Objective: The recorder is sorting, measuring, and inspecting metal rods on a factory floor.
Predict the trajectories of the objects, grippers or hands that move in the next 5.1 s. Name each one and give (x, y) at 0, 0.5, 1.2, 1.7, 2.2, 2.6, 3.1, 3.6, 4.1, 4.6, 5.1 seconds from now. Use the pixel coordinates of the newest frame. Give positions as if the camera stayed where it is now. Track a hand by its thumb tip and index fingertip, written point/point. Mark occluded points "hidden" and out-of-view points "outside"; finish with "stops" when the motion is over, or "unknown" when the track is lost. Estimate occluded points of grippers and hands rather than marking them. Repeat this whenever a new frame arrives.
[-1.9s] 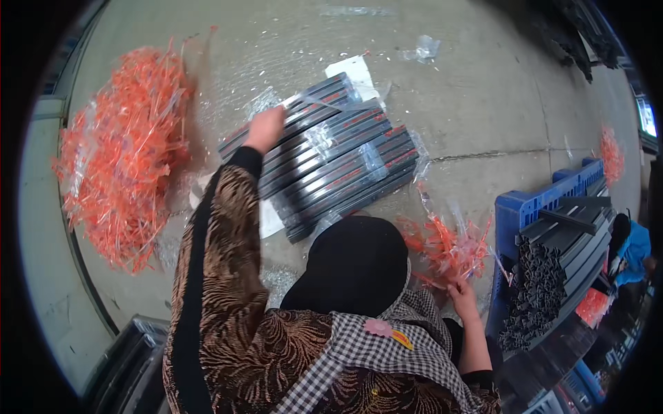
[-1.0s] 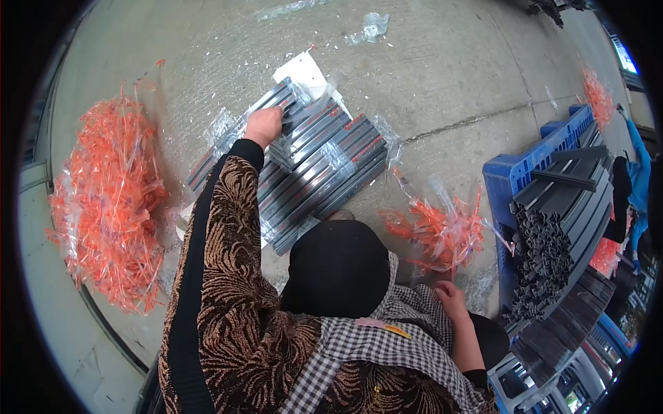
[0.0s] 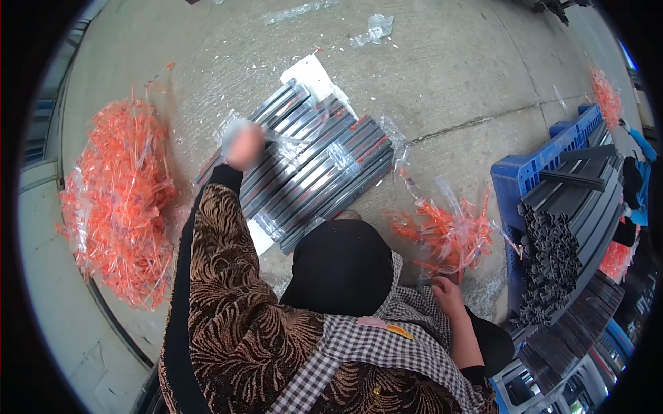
small cutter knife: hidden hidden hidden (339, 206) (358, 181) (283, 161) (283, 158) (279, 165) (312, 158) (345, 158) hidden
bundle of dark metal strips with clear wrap: (255, 126) (248, 132) (243, 120) stops
left hand: (263, 132)/(257, 137) (258, 152)/(260, 155) (298, 193)/(293, 189) (340, 209)/(334, 212) (358, 188)/(349, 190) (282, 170)/(275, 172) (283, 166)/(276, 169) (259, 182)/(252, 182) (309, 165)/(303, 166) (338, 165)/(335, 163) (289, 235)/(284, 235)
right hand: (436, 289)/(437, 281) (435, 285)/(435, 278) (437, 296)/(437, 289) (422, 284)/(422, 276) (424, 290)/(423, 283) (425, 280)/(426, 273) (425, 286)/(426, 279) (426, 285)/(427, 278) (424, 284)/(425, 277) (424, 287)/(425, 281) (425, 289)/(425, 283)

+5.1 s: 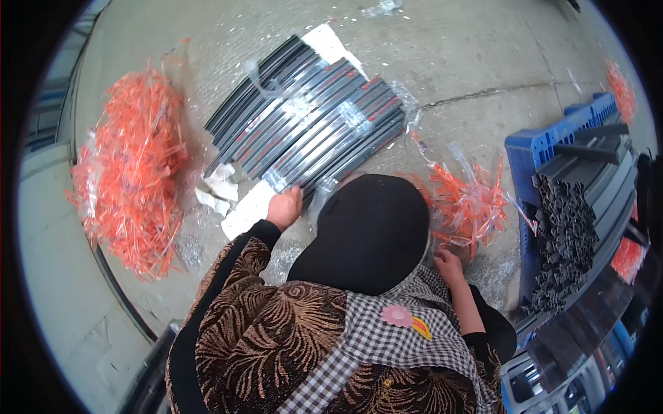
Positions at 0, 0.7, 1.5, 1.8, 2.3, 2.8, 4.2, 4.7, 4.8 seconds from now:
small cutter knife: hidden hidden (303, 221) (306, 224) (286, 198) (284, 187) hidden hidden hidden
left hand: (298, 196)/(294, 197) (299, 196)/(291, 195) (294, 218)/(291, 212) (294, 228)/(291, 225) (287, 203)/(283, 206) (284, 190)/(279, 194) (297, 196)/(297, 197) (307, 181)/(305, 175) (316, 176)/(315, 171)

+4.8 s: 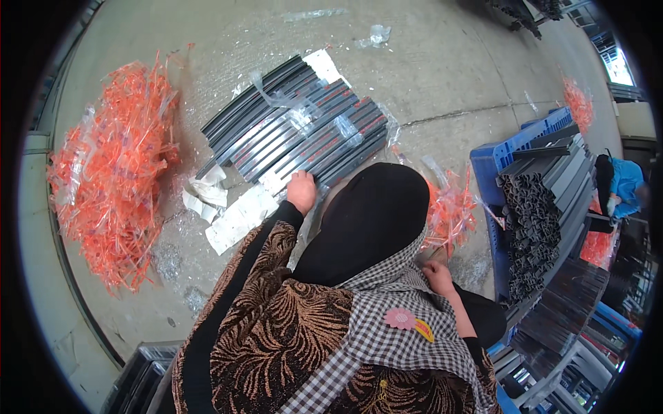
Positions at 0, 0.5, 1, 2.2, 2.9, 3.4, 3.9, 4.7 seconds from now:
dark gray metal profile strip: hidden (335, 152) (344, 138) (317, 94) (523, 255) (522, 226) (502, 241) (498, 239)
left hand: (307, 183)/(306, 179) (310, 178)/(308, 176) (303, 176)/(302, 167) (309, 137)/(306, 131) (499, 228)/(526, 219) (540, 203)/(539, 197) (509, 242)/(514, 232) (493, 239)/(498, 230)
right hand: (424, 271)/(424, 266) (423, 280)/(423, 276) (422, 281)/(422, 278) (421, 274)/(419, 270) (537, 293)/(536, 275) (506, 288)/(500, 278) (532, 251)/(539, 242) (520, 238)/(522, 234)

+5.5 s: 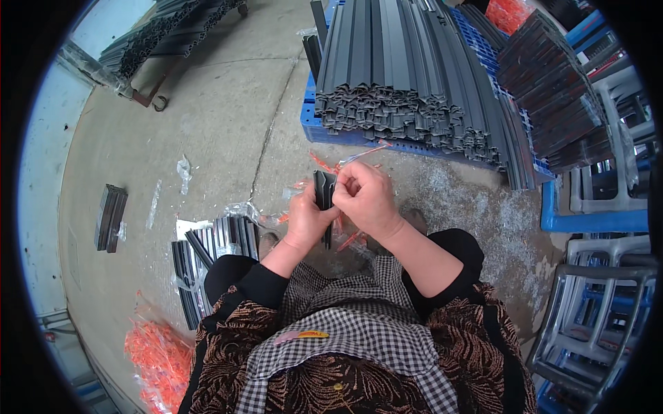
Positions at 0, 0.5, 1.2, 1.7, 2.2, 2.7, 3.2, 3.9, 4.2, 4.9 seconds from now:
dark gray metal profile strip: (325, 202) (329, 210) (332, 223) (334, 236) (312, 212) (304, 204) (213, 211) (194, 204) (204, 192) (485, 59)
orange-printed clear protective film: hidden hidden (330, 208) (330, 205) (330, 202) (305, 189) (395, 197) (340, 204) hidden hidden
left hand: (336, 206)/(327, 197) (338, 209)/(332, 201) (338, 230)/(337, 207) (334, 241)/(339, 225) (313, 219)/(313, 199) (268, 168)/(274, 171) (131, 204)/(139, 201) (134, 192)/(142, 187) (137, 184)/(147, 176) (287, 141)/(292, 140)
right hand: (345, 184)/(344, 183) (338, 187)/(338, 185) (334, 201)/(334, 201) (324, 219)/(334, 224) (339, 194)/(346, 200) (322, 196)/(327, 204) (438, 204)/(440, 207) (336, 233)/(338, 213) (343, 204)/(346, 196) (486, 134)/(494, 122)

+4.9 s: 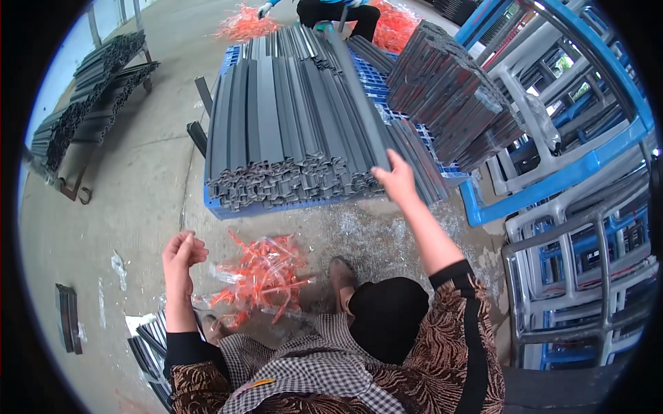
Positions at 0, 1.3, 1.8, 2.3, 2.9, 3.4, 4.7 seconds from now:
dark gray metal profile strip: hidden (181, 362) (185, 349) (110, 334) (232, 289) (247, 282) (220, 285)
left hand: (188, 238)/(194, 235) (163, 354)/(162, 353) (188, 366)/(184, 367) (125, 354)/(124, 346) (211, 285)/(207, 277) (244, 274)/(238, 263) (207, 267)/(208, 264)
right hand: (373, 173)/(381, 157) (335, 261)/(333, 261) (315, 262)/(316, 262) (322, 262)/(324, 262) (259, 269)/(253, 262) (230, 269)/(221, 253) (244, 261)/(243, 265)

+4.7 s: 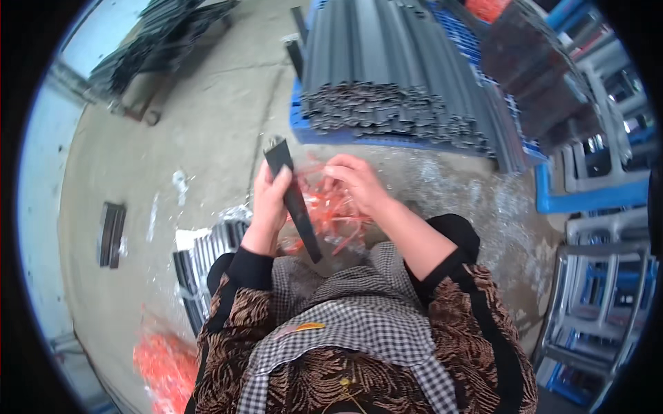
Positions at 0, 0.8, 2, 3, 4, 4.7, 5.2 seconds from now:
dark gray metal profile strip: (294, 199) (231, 202) (210, 195) (434, 47) (469, 77) hidden hidden
orange-printed clear protective film: (310, 169) (339, 188) (319, 202) hidden hidden hidden hidden
left hand: (292, 170)/(293, 168) (137, 204)/(152, 195) (157, 178)/(179, 172) (235, 148)/(246, 147) (243, 152)/(250, 150) (268, 141)/(273, 143) (253, 186)/(253, 190)
right hand: (331, 173)/(330, 176) (393, 196)/(392, 193) (318, 216)/(319, 216) (431, 85)/(442, 72) (465, 121)/(474, 112) (496, 146)/(505, 144) (511, 148)/(517, 148)

